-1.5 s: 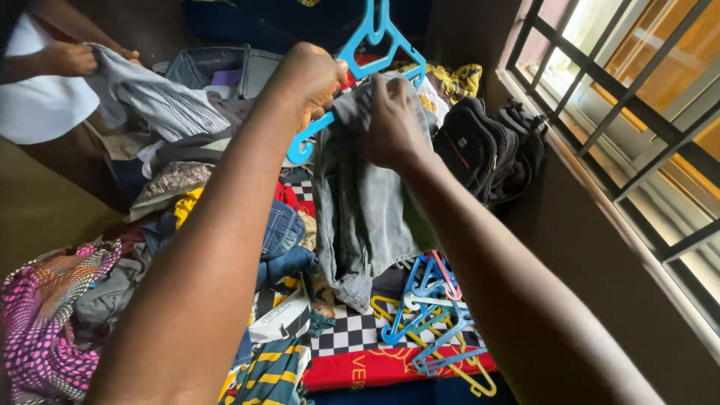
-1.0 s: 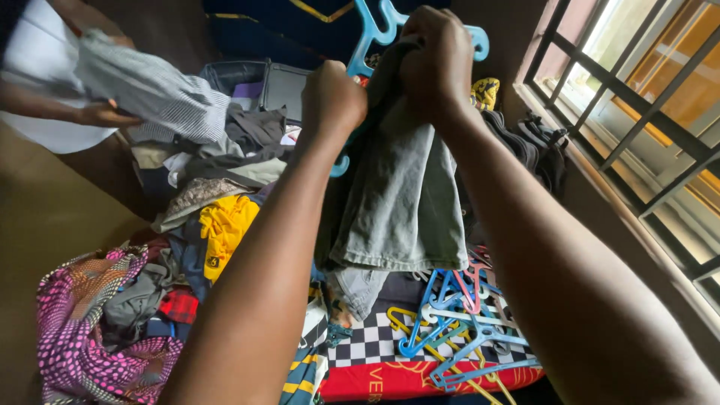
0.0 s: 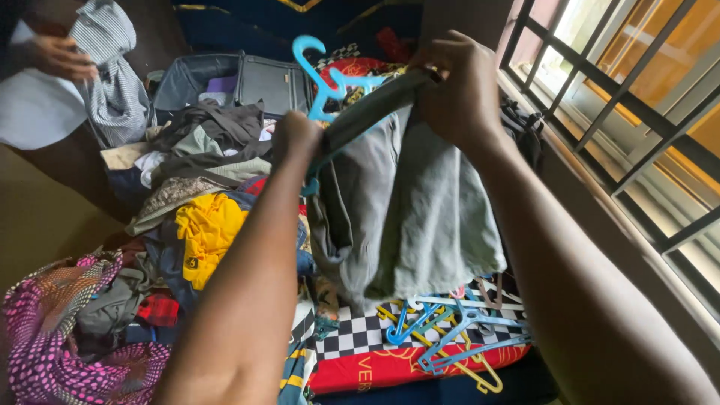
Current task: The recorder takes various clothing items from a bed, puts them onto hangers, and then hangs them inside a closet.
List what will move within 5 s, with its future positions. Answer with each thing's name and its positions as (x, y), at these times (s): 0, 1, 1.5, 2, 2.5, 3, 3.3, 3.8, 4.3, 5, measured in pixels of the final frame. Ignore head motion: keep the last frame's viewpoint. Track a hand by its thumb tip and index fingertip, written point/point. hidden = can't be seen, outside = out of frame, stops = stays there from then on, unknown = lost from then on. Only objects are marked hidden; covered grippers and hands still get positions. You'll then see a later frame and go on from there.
grey jeans: (399, 197) (345, 226) (356, 212) (347, 199) (362, 225) (337, 212) (285, 192) (260, 211) (310, 209) (382, 196)
light blue plastic hanger: (335, 96) (356, 90) (355, 101) (372, 106) (359, 113) (413, 160) (418, 173) (429, 180) (399, 99) (428, 104)
left hand: (318, 124)/(308, 127) (311, 102)/(300, 111) (326, 112)/(318, 123) (342, 136)/(339, 127) (359, 164)/(344, 141) (279, 124)/(281, 92) (191, 87)/(165, 50) (152, 88)/(123, 79) (280, 117)/(275, 99) (356, 134)/(347, 119)
right hand: (424, 80)/(417, 65) (353, 128)/(370, 134) (384, 92)/(398, 106) (366, 116)/(368, 114) (369, 107)/(383, 101) (406, 154)/(412, 154) (421, 182)/(431, 181) (436, 174)/(446, 174) (421, 83)/(430, 78) (438, 96)/(446, 92)

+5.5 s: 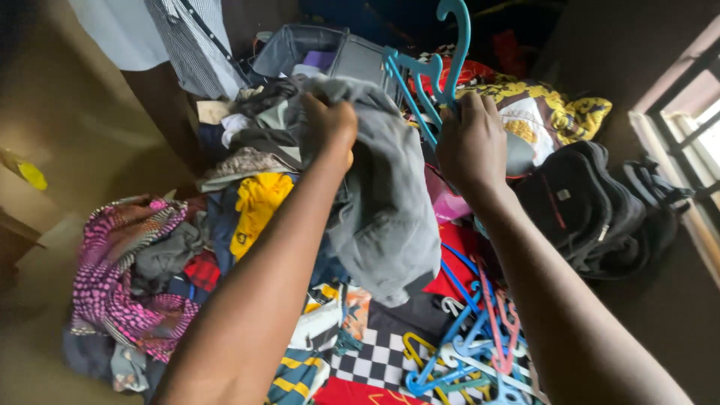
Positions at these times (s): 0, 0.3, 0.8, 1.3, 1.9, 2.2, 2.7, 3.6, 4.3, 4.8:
grey jeans: (382, 191) (298, 120) (176, 145) stops
light blue plastic hanger: (428, 96) (341, 65) (257, 142) (269, 151) (266, 153) (288, 150) (333, 108) (503, 154) (497, 94) (525, 86)
yellow sports jersey: (259, 208) (259, 208) (259, 208) (259, 208) (260, 195) (252, 181) (255, 123) (421, 258) (395, 288) (388, 257)
left hand: (338, 104)/(321, 90) (235, 60)/(211, 64) (206, 129)/(200, 128) (256, 204)/(252, 186) (261, 227)/(261, 227) (256, 189)/(255, 182) (295, 65)/(311, 68) (450, 103)/(423, 52) (428, 123)/(430, 86) (440, 101)/(444, 116)
right hand: (447, 112)/(459, 112) (353, 90)/(371, 89) (274, 158)/(280, 158) (286, 168)/(288, 168) (282, 170)/(287, 173) (305, 167)/(312, 171) (300, 143)/(315, 127) (477, 137)/(484, 138) (484, 145)/(483, 139) (540, 93)/(534, 106)

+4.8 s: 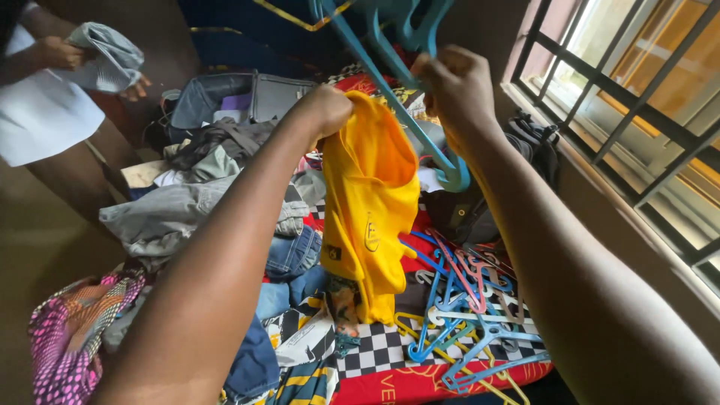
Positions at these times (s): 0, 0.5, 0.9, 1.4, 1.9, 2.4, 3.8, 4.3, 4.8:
light blue plastic hanger: (403, 68) (392, 46) (379, 71) (375, 85) (400, 140) (382, 101) (424, 127) (409, 118) (387, 111)
yellow sports jersey: (369, 208) (351, 205) (352, 182) (353, 179) (365, 207) (380, 204) (394, 222) (385, 221) (386, 221)
left hand: (358, 100)/(364, 110) (346, 43)/(358, 56) (298, 5)/(312, 5) (267, 28)/(274, 31) (274, 70)/(278, 73) (321, 91)/(330, 68) (362, 102)/(361, 97) (366, 126)/(367, 121) (351, 126)/(355, 109)
right hand: (412, 68)/(413, 77) (415, 90)/(417, 97) (416, 121)/(414, 120) (429, 125)/(426, 119) (434, 154)/(432, 148) (416, 101)/(415, 89) (423, 77)/(421, 80) (429, 89)/(425, 79) (454, 92)/(448, 80)

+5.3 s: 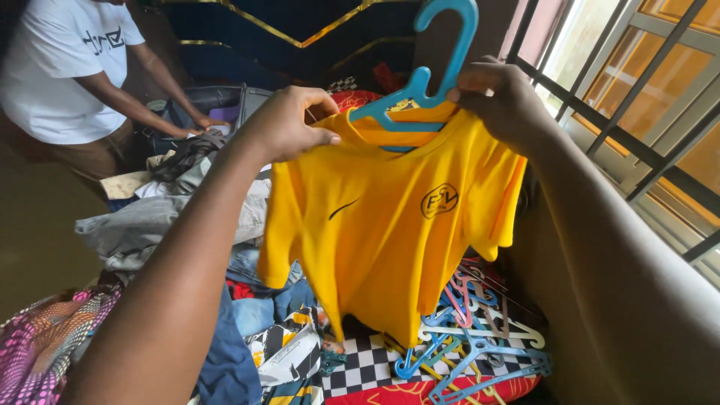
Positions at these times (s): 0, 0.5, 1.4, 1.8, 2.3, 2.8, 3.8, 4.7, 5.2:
light blue plastic hanger: (411, 115) (417, 112) (435, 90) (443, 80) (355, 111) (144, 151) outside outside hidden
yellow sports jersey: (388, 219) (396, 212) (427, 174) (421, 195) (360, 219) (223, 276) outside outside outside
left hand: (341, 135)/(339, 115) (364, 115)/(360, 108) (302, 178)/(296, 163) (307, 167)/(297, 141) (310, 120)/(302, 108) (91, 178)/(64, 162) outside unknown
right hand: (447, 104)/(447, 98) (446, 98)/(447, 83) unknown

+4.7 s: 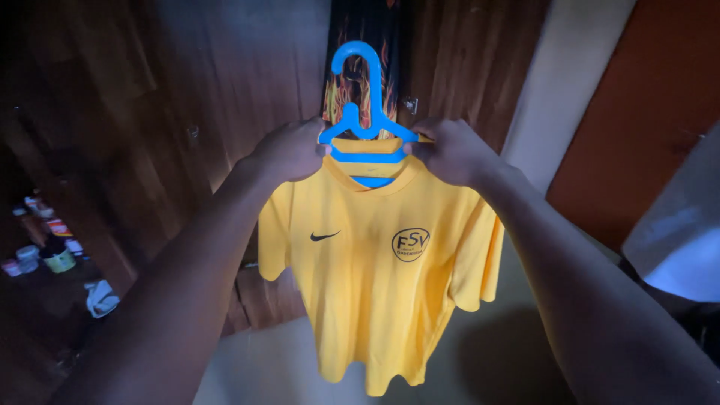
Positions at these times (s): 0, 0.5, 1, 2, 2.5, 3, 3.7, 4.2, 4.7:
light blue plastic hanger: (367, 142) (354, 72) (356, 32) outside outside outside outside outside hidden
yellow sports jersey: (371, 264) (354, 176) (355, 128) (361, 72) (355, 63) (338, 64) (333, 66) (317, 67) (336, 59)
left hand: (328, 149)/(319, 137) (323, 72)/(318, 57) (326, 35)/(319, 23) (296, 15)/outside unknown
right hand: (408, 151)/(409, 137) (389, 75)/(392, 66) (386, 34)/(390, 26) outside outside outside outside (348, 2)/outside (369, 55)/(377, 39)

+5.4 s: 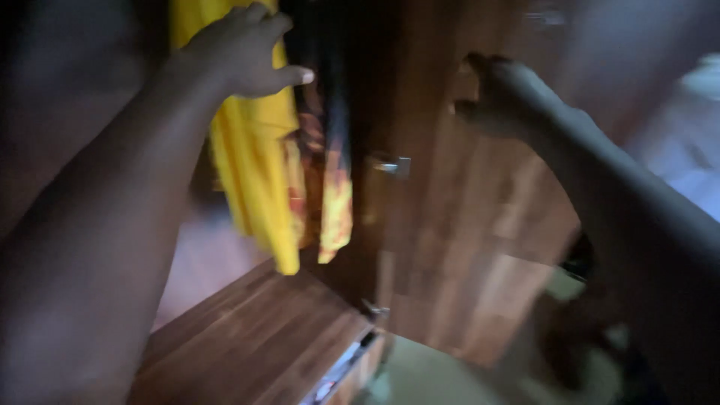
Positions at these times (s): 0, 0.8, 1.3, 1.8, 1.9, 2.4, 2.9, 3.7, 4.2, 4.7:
left hand: (307, 80)/(285, 21) outside outside unknown
right hand: (455, 109)/(469, 60) outside unknown

